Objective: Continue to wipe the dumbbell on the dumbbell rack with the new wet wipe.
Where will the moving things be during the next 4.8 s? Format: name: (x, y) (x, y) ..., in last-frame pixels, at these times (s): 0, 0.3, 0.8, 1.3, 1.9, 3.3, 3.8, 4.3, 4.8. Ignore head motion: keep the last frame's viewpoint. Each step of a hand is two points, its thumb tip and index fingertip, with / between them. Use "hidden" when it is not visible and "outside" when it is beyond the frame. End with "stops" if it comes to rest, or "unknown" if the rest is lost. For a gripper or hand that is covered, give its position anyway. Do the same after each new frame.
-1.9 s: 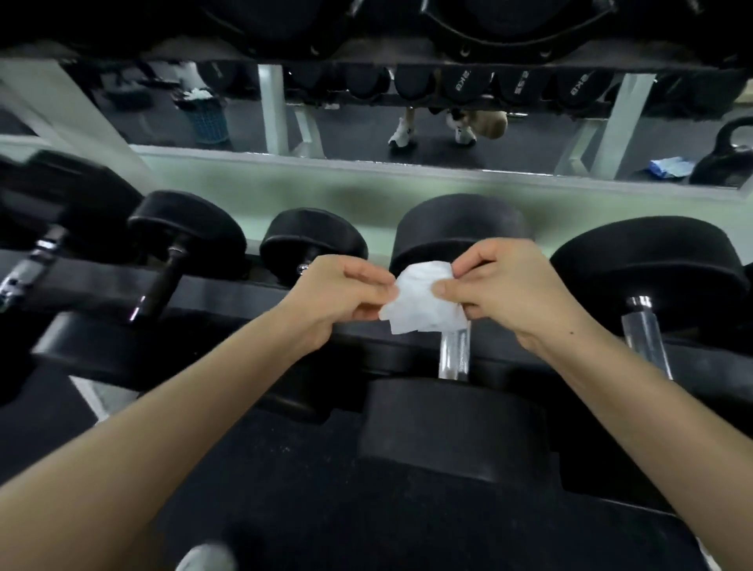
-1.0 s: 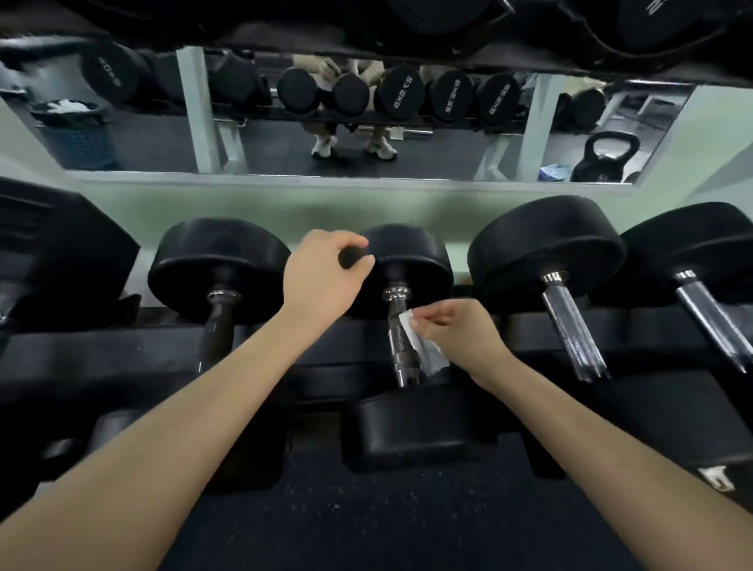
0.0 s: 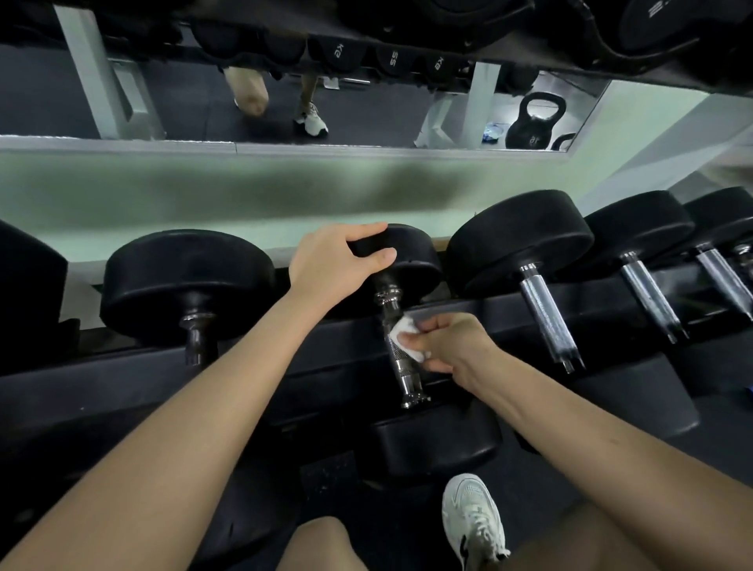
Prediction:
white wet wipe: (406, 338) (408, 342) (406, 336) (412, 363) (407, 357) (413, 345) (391, 332) (397, 344) (395, 342)
left hand: (392, 244)/(384, 216) (391, 245)/(385, 217) (394, 246)/(386, 217) (393, 245)/(387, 216) (392, 246)/(388, 216) (366, 264)/(362, 234) (372, 331)/(361, 324) (386, 335)/(368, 354) (399, 333)/(373, 324)
right hand: (395, 337)/(417, 332) (393, 344)/(408, 318) (396, 336)/(399, 339) (394, 360)/(411, 346) (391, 353)/(398, 344) (384, 335)/(401, 343) (403, 346)/(395, 294) (410, 323)/(405, 318) (395, 348)/(403, 324)

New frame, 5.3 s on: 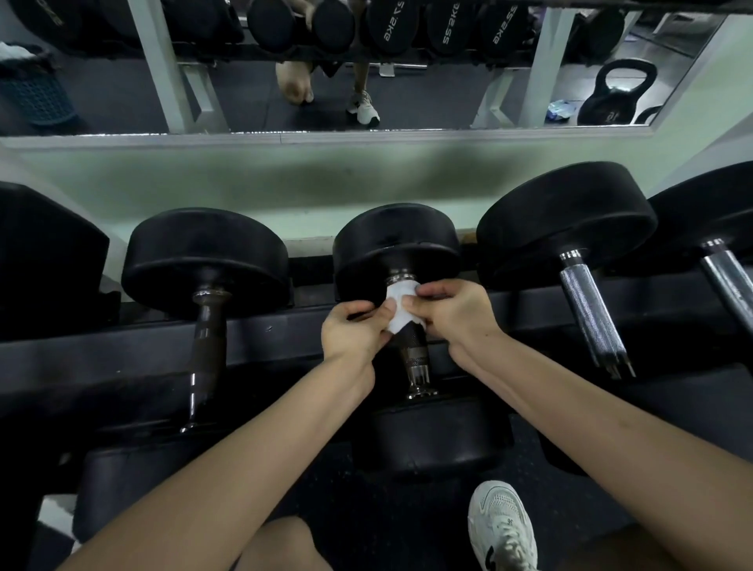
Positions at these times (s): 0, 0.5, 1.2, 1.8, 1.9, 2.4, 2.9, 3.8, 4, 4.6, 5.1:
white wet wipe: (402, 305) (402, 302) (404, 308) (415, 363) (414, 349) (411, 338) (434, 358) (211, 340) (186, 349) (200, 337) (205, 335)
left hand: (392, 299)/(379, 302) (409, 304)/(393, 291) (412, 323)/(407, 321) (419, 374)/(395, 373) (419, 356)/(395, 358) (432, 341)/(413, 347) (423, 367)/(410, 370) (183, 358)/(200, 355) (166, 352)/(187, 346) (182, 325)/(182, 339) (173, 340)/(171, 332)
right hand: (400, 300)/(414, 292) (399, 304)/(407, 297) (401, 313)/(409, 307) (411, 376)/(424, 363) (411, 358)/(421, 339) (408, 351)/(406, 336) (437, 358)/(444, 354) (204, 310)/(203, 300) (174, 348)/(162, 345) (211, 330)/(211, 317) (229, 329)/(240, 324)

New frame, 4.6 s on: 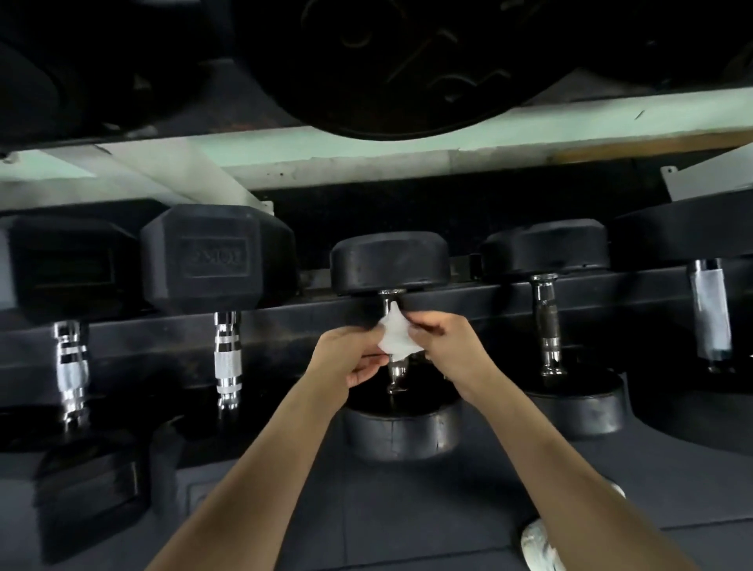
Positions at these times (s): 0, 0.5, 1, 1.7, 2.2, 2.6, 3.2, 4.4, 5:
white wet wipe: (398, 333) (397, 329) (393, 324) (394, 312) (395, 322) (398, 368) (398, 368) (392, 307) (395, 308)
left hand: (383, 324)/(383, 333) (376, 333)/(369, 323) (385, 324)/(386, 321) (392, 306)/(392, 304) (392, 321)/(390, 323) (406, 377)/(392, 388) (403, 377)/(400, 359) (359, 303)/(357, 308) (392, 303)/(387, 300)
right hand: (408, 330)/(399, 314) (416, 326)/(420, 320) (395, 319)/(390, 334) (391, 306)/(390, 305) (390, 321)/(395, 334) (391, 378)/(401, 383) (389, 377)/(396, 375) (399, 298)/(409, 296) (389, 298)/(387, 300)

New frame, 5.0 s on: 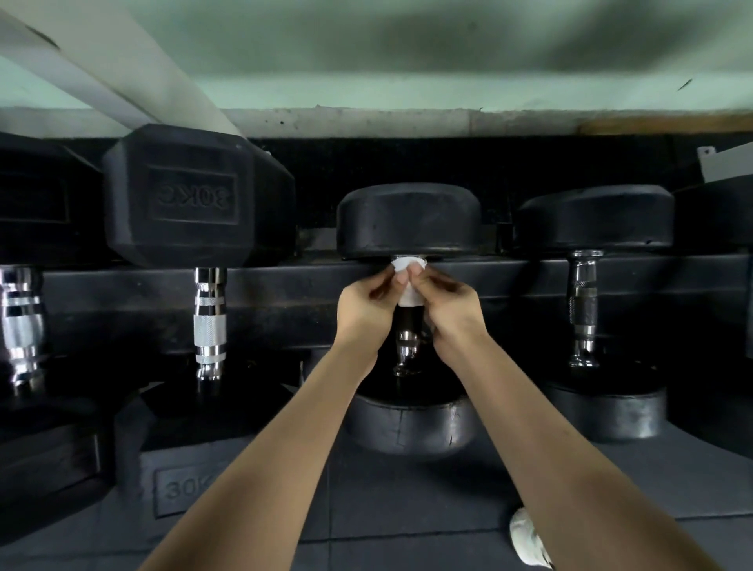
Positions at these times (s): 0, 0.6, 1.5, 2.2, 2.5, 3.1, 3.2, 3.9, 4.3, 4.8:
white wet wipe: (409, 279) (409, 310) (295, 388) (236, 329) (203, 334) (219, 337) (217, 333) (210, 289) (214, 324) (215, 347)
left hand: (408, 272)/(400, 269) (412, 299)/(403, 296) (281, 385)/(275, 375) (147, 379)/(149, 357) (52, 409)/(69, 376) (209, 333)/(216, 342) (207, 331)/(212, 329) (206, 280)/(215, 277) (209, 319)/(214, 315) (214, 350)/(218, 324)
right hand: (404, 267)/(401, 269) (403, 291)/(407, 313) (289, 377)/(310, 367) (275, 335)/(261, 329) (146, 362)/(171, 337) (217, 327)/(233, 326) (217, 325)/(229, 322) (209, 274)/(196, 278) (207, 318)/(207, 316) (209, 345)/(219, 341)

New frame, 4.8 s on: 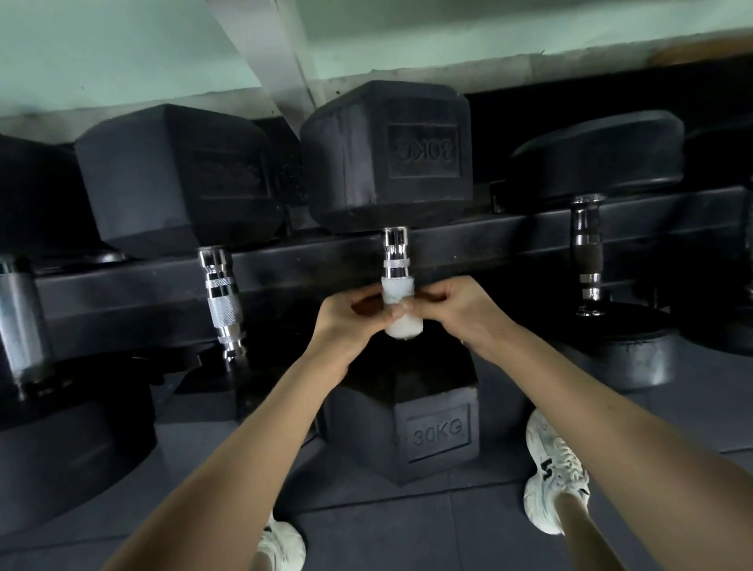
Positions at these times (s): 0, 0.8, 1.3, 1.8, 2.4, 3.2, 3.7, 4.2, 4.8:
white wet wipe: (400, 308) (463, 279) (399, 306) (397, 271) (426, 331) (251, 336) (222, 280) (217, 275) (230, 308)
left hand: (404, 310)/(392, 288) (373, 316)/(374, 303) (368, 332)/(375, 321) (370, 329)/(373, 319) (337, 347)/(319, 318) (180, 427)/(161, 375) (173, 379)/(207, 375) (173, 378)/(199, 361) (169, 378)/(200, 356)
right hand: (400, 306)/(399, 304) (461, 284)/(469, 298) (395, 301)/(391, 289) (396, 267)/(390, 259) (428, 337)/(411, 326) (261, 329)/(249, 348) (227, 276)/(210, 277) (209, 273)/(209, 269) (205, 295)/(228, 298)

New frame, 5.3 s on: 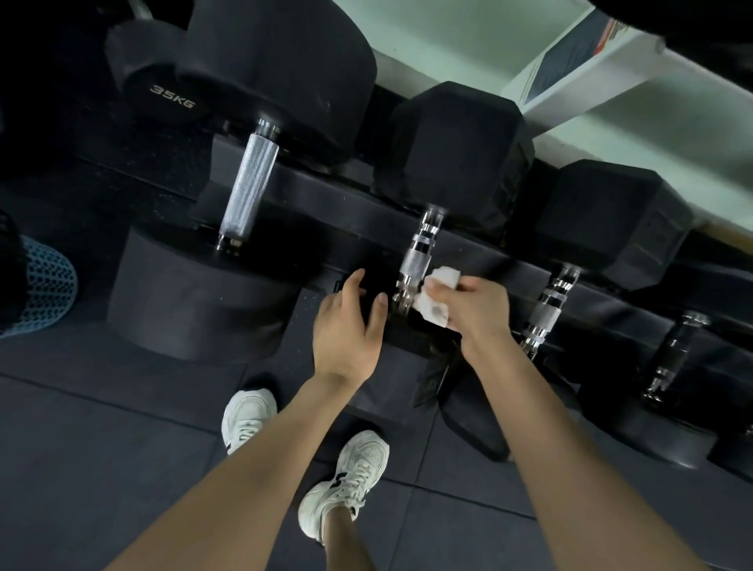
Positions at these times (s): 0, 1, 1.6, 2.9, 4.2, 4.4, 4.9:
white wet wipe: (435, 295) (402, 276) (409, 270) (412, 275) (237, 220) (209, 196) (226, 189)
left hand: (380, 296)/(361, 270) (404, 265)/(402, 255) (416, 257)/(403, 257) (420, 256)/(419, 251) (254, 192)/(254, 192) (217, 174)/(226, 170) (203, 165)/(217, 170)
right hand: (420, 283)/(432, 286) (423, 270)/(418, 277) (413, 258)/(424, 268) (415, 258)/(417, 263) (234, 207)/(251, 193) (205, 187)/(222, 165) (237, 202)/(245, 192)

